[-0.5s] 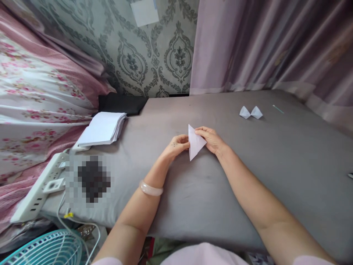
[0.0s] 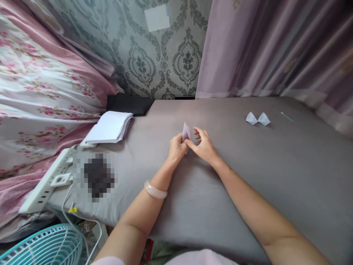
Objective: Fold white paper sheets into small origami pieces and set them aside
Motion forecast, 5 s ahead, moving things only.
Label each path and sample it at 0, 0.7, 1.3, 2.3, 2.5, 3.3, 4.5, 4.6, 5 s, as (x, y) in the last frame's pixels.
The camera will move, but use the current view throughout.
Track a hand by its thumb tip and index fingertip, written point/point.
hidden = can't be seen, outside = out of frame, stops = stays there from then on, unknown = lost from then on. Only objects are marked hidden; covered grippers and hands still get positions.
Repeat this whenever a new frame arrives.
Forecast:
white folded paper: (187, 135) (191, 146) stops
left hand: (188, 141)/(191, 139) (182, 145)/(189, 142) (182, 146)/(188, 147) (183, 145)/(187, 145) (181, 144)/(187, 145) (182, 145)/(187, 145) (184, 149)/(191, 151) (184, 152)/(190, 153) (188, 154)/(188, 149)
right hand: (188, 140)/(193, 128) (201, 147)/(192, 138) (202, 147)/(192, 141) (199, 145)/(194, 142) (198, 145)/(193, 142) (190, 149)/(193, 146) (194, 151)/(193, 146) (195, 152)/(193, 149) (198, 155)/(194, 149)

